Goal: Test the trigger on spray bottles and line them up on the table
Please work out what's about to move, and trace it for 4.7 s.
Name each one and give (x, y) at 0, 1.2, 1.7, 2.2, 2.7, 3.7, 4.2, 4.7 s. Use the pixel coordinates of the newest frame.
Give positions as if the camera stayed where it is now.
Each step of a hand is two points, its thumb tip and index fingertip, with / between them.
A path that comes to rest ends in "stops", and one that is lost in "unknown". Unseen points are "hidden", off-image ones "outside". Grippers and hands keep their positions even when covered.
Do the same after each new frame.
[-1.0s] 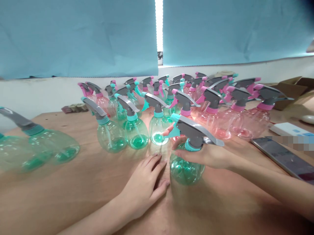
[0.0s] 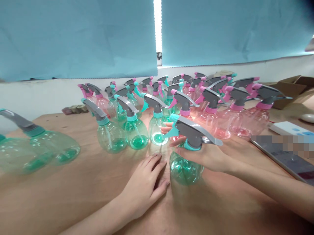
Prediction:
right hand: (175, 150)/(171, 147) (171, 149)/(161, 128) (176, 150)/(176, 148) (176, 153)/(174, 152) (172, 152)/(164, 139) (174, 151)/(162, 135) (176, 150)/(175, 150) (177, 150)/(176, 150)

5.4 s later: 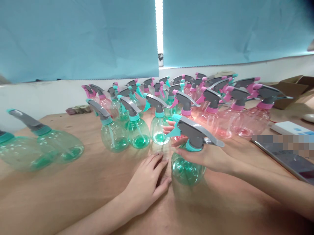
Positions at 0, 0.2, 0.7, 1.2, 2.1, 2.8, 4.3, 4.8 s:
green spray bottle with grey and teal trigger: (189, 156) (189, 156) (189, 156) (189, 156) (189, 157) (189, 158) (73, 175) (81, 148)
right hand: (175, 149)/(173, 145) (175, 149)/(172, 145) (171, 153)/(166, 143) (174, 149)/(174, 147) (180, 150)/(179, 152) (180, 152)/(173, 150) (55, 185)/(68, 160) (71, 149)/(76, 138)

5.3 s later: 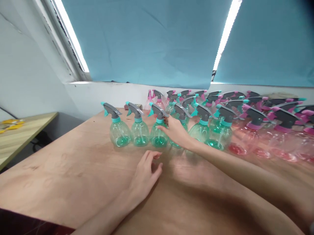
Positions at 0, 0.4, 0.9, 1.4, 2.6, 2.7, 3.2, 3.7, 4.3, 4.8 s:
pale green spray bottle with grey and light blue trigger: (181, 123) (181, 123) (179, 129) (180, 133) (276, 174) (280, 174) (274, 162) (274, 162) (268, 160) (263, 160)
left hand: (157, 164)/(161, 158) (159, 164)/(162, 159) (160, 164)/(162, 161) (172, 161)/(173, 156) (288, 212)/(266, 161) (293, 213)/(270, 161) (235, 188)/(226, 161) (234, 184)/(225, 162) (228, 179)/(224, 164) (227, 177)/(225, 163)
right hand: (159, 127)/(159, 119) (181, 132)/(179, 126) (176, 131)/(184, 119) (178, 136)/(183, 125) (280, 162)/(262, 143) (279, 159)/(262, 144) (262, 146)/(254, 140) (257, 144)/(264, 148) (254, 147)/(243, 131) (249, 148)/(241, 131)

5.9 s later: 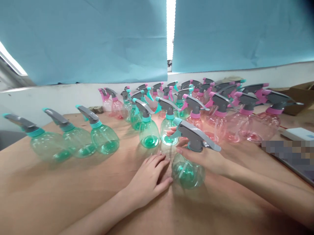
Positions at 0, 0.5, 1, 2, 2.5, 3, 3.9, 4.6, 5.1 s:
right hand: (176, 149)/(168, 128) (177, 149)/(168, 126) (176, 149)/(171, 137) (175, 147)/(166, 125) (175, 148)/(167, 123) (173, 151)/(164, 134) (177, 149)/(166, 125) (182, 149)/(181, 144) (178, 147)/(167, 126)

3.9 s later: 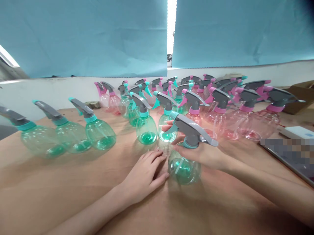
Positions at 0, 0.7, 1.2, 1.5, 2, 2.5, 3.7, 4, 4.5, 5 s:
right hand: (174, 146)/(163, 121) (179, 145)/(178, 140) (175, 143)/(164, 121) (174, 143)/(163, 126) (174, 144)/(168, 137) (174, 142)/(166, 133) (176, 145)/(164, 127) (180, 146)/(166, 131) (184, 147)/(179, 141) (178, 146)/(165, 127)

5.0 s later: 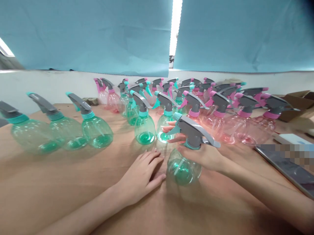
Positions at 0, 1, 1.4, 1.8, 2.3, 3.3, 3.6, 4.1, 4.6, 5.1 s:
pale green spray bottle with grey and light blue trigger: (185, 157) (186, 157) (186, 157) (186, 157) (187, 156) (186, 156) (176, 163) (119, 170) (115, 143) (119, 132)
left hand: (165, 176)/(166, 160) (164, 175)/(165, 160) (164, 175)/(165, 161) (164, 174)/(165, 160) (164, 176)/(164, 160) (164, 177)/(167, 160) (162, 185)/(163, 160) (132, 186)/(117, 151) (123, 152)/(111, 134) (124, 140)/(114, 125)
right hand: (177, 148)/(165, 128) (172, 148)/(163, 125) (174, 145)/(166, 130) (176, 146)/(167, 136) (179, 148)/(166, 134) (176, 145)/(163, 130) (166, 151)/(150, 130) (98, 161)/(96, 136) (136, 130)/(142, 126) (137, 129)/(150, 116)

